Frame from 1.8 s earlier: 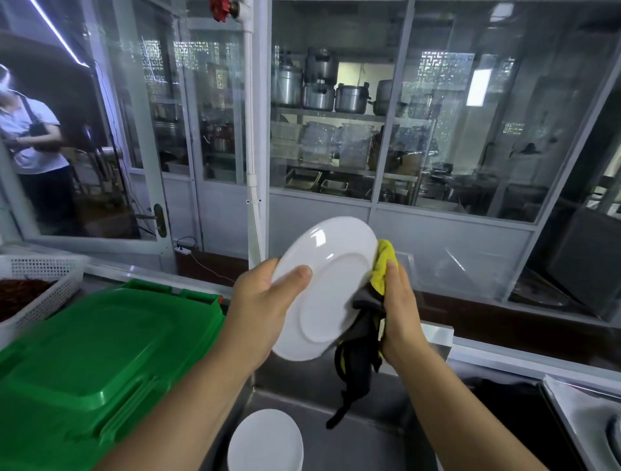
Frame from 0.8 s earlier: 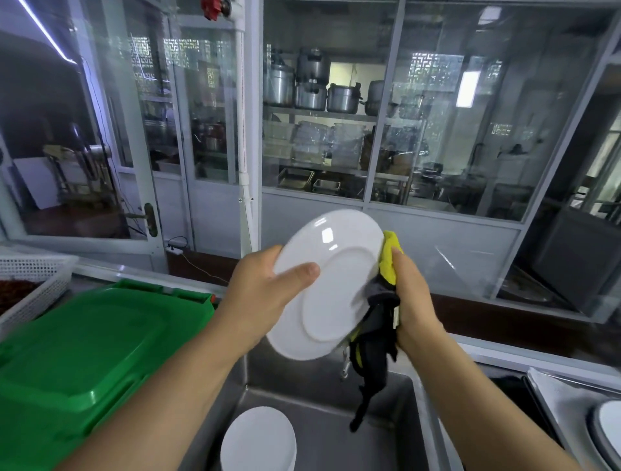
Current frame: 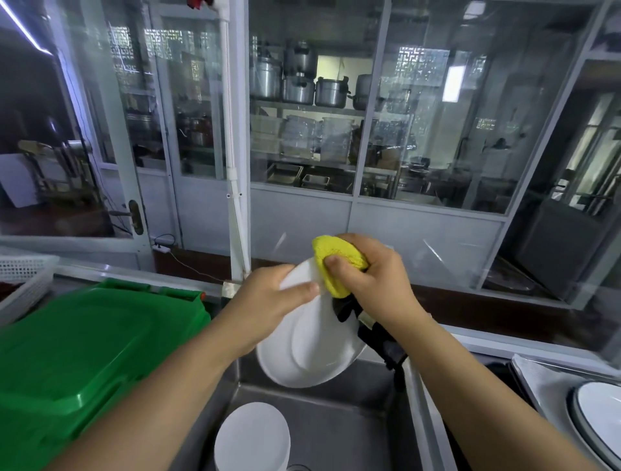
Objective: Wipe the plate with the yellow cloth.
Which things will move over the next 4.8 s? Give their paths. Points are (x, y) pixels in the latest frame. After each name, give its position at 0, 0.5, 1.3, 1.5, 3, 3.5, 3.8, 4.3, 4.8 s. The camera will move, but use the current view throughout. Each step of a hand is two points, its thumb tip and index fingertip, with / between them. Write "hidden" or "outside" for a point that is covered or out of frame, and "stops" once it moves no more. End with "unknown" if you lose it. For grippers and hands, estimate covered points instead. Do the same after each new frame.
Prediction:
white plate: (312, 325) (311, 271) (307, 274) (298, 274) (307, 257) (281, 280) (252, 312) (283, 333) (431, 371)
yellow and black cloth: (344, 277) (368, 310) (333, 294) (358, 294) (355, 296) (341, 258) (253, 245) (322, 293) (554, 433)
left hand: (316, 285)/(319, 286) (272, 245)/(280, 235) (267, 242)/(277, 241) (261, 240)/(269, 239) (254, 248)/(271, 245) (232, 252)/(241, 244) (214, 271)/(224, 267) (242, 290)/(245, 284) (409, 328)/(419, 325)
right hand: (329, 254)/(325, 245) (380, 275)/(371, 275) (298, 307)/(291, 280) (340, 307)/(329, 282) (353, 305)/(351, 275) (336, 244)/(338, 212) (235, 252)/(227, 226) (322, 277)/(317, 253) (543, 422)/(546, 395)

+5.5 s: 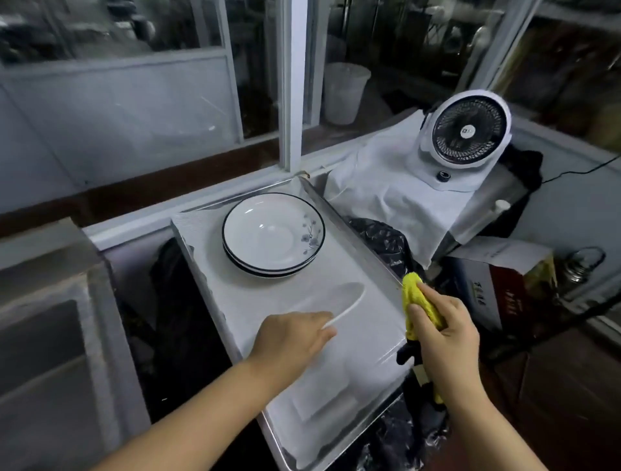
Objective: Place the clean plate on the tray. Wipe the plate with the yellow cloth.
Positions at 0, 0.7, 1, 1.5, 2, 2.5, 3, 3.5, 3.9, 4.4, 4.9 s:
white plate: (325, 311) (333, 330) (334, 330) (332, 335) (332, 335) (332, 335) hidden hidden hidden hidden hidden
yellow and black cloth: (418, 313) (423, 319) (382, 306) (329, 312) (355, 295) (235, 270) outside outside outside outside outside
left hand: (334, 319)/(328, 317) (343, 384)/(347, 371) (330, 397)/(322, 381) (297, 430)/(303, 393) (300, 413)/(302, 378) (153, 410)/(150, 381) outside outside outside outside outside
right hand: (410, 306)/(416, 280) (418, 312)/(422, 287) (374, 299)/(376, 275) (293, 340)/(277, 325) (328, 291)/(318, 277) (234, 276)/(222, 259) outside outside outside outside outside

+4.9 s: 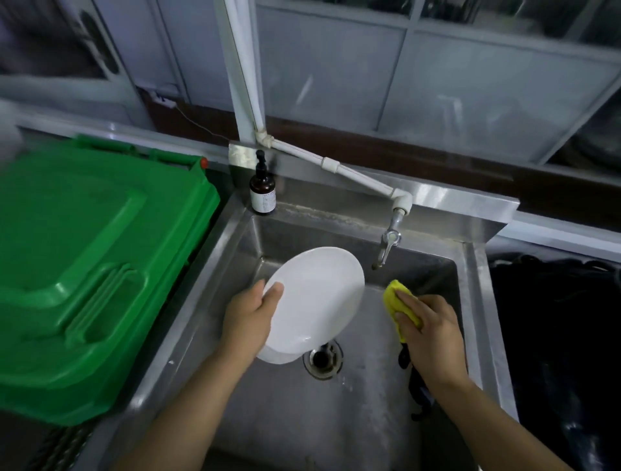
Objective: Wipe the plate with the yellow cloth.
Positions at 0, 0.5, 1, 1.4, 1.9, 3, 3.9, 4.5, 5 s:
yellow and black cloth: (402, 311) (504, 283) outside outside hidden hidden hidden hidden outside
white plate: (312, 299) (334, 247) (344, 201) (359, 195) (400, 174) (431, 147) (443, 150) (425, 211) (444, 114)
left hand: (277, 284)/(276, 303) (342, 266)/(327, 263) (323, 171)/(316, 242) unknown
right hand: (397, 316)/(399, 293) (494, 289)/(498, 253) outside unknown

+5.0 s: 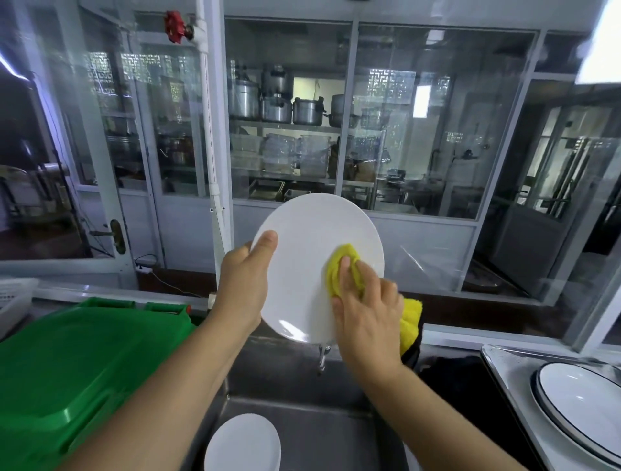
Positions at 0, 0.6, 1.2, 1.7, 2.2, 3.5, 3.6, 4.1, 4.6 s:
yellow and black cloth: (369, 289) (367, 317) (371, 253) (347, 315) (379, 271) (341, 266) (324, 262) (348, 266) (347, 297)
white plate: (317, 268) (303, 264) (325, 284) (304, 268) (305, 280) (299, 285) (298, 283) (299, 285) (288, 287)
left hand: (270, 229)/(283, 249) (251, 234)/(265, 247) (258, 234)/(291, 250) (230, 231)/(259, 245) (230, 242)/(258, 259) (266, 261)/(275, 261) (269, 257)/(277, 257) (268, 252)/(275, 253) (251, 256)/(260, 257)
right hand: (337, 296)/(348, 261) (342, 330)/(315, 307) (315, 256)/(306, 222) (302, 332)/(272, 314) (362, 255)/(368, 236) (321, 271)/(324, 246) (305, 270)/(303, 242) (334, 276)/(326, 251) (336, 306)/(321, 288)

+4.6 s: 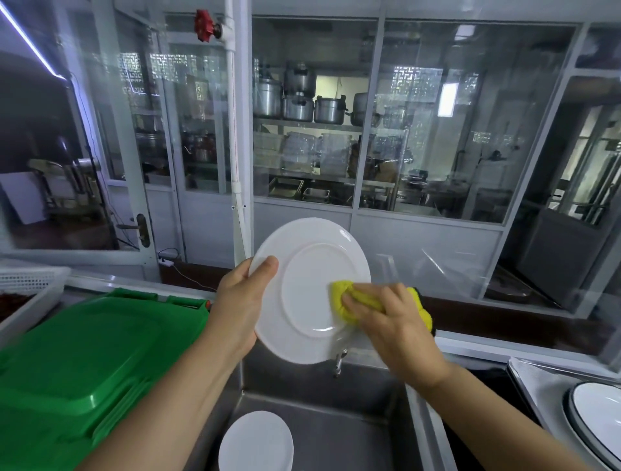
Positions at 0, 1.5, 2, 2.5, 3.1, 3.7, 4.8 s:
yellow and black cloth: (371, 303) (353, 271) (382, 312) (354, 283) (371, 302) (361, 314) (324, 315)
white plate: (310, 290) (329, 332) (329, 289) (323, 336) (311, 267) (329, 265) (274, 293)
left hand: (274, 257)/(283, 258) (336, 291)/(335, 288) (318, 286)/(308, 265) (328, 295)/(330, 297) (263, 238)/(270, 234) (287, 254)/(302, 264) (243, 258)/(250, 257)
right hand: (359, 312)/(344, 293) (338, 273)/(327, 246) (381, 272)/(386, 259) (340, 279)/(331, 250) (369, 305)/(377, 269) (301, 319)/(286, 291) (295, 323)/(272, 308)

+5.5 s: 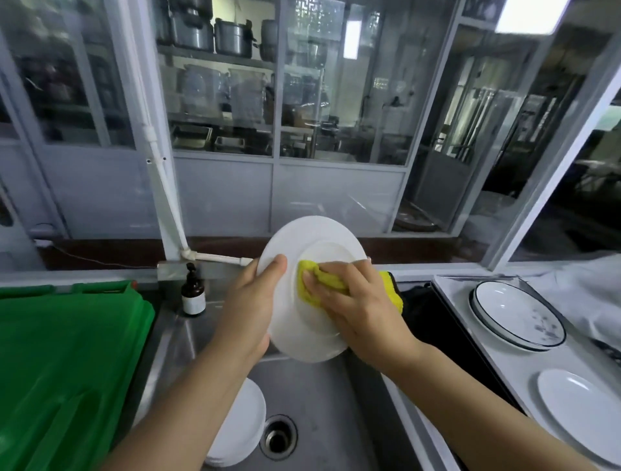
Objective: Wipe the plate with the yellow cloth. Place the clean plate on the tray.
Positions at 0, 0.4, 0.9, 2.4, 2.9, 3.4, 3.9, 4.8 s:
yellow and black cloth: (344, 284) (500, 350) outside outside (610, 360) (375, 349) (286, 393) (290, 391)
white plate: (312, 288) (444, 313) outside (609, 405) (612, 381) hidden hidden hidden
left hand: (282, 255)/(292, 252) (412, 281)/(417, 277) (610, 361)/(596, 366) outside/(620, 451) (542, 370)/(534, 357) (298, 417)/(292, 410) (210, 437)/(207, 452) (210, 428)/(205, 432)
right hand: (323, 295)/(307, 272) (493, 361)/(488, 330) outside outside (604, 358)/(594, 337) (371, 360)/(363, 337) (281, 409)/(269, 388) (285, 405)/(276, 384)

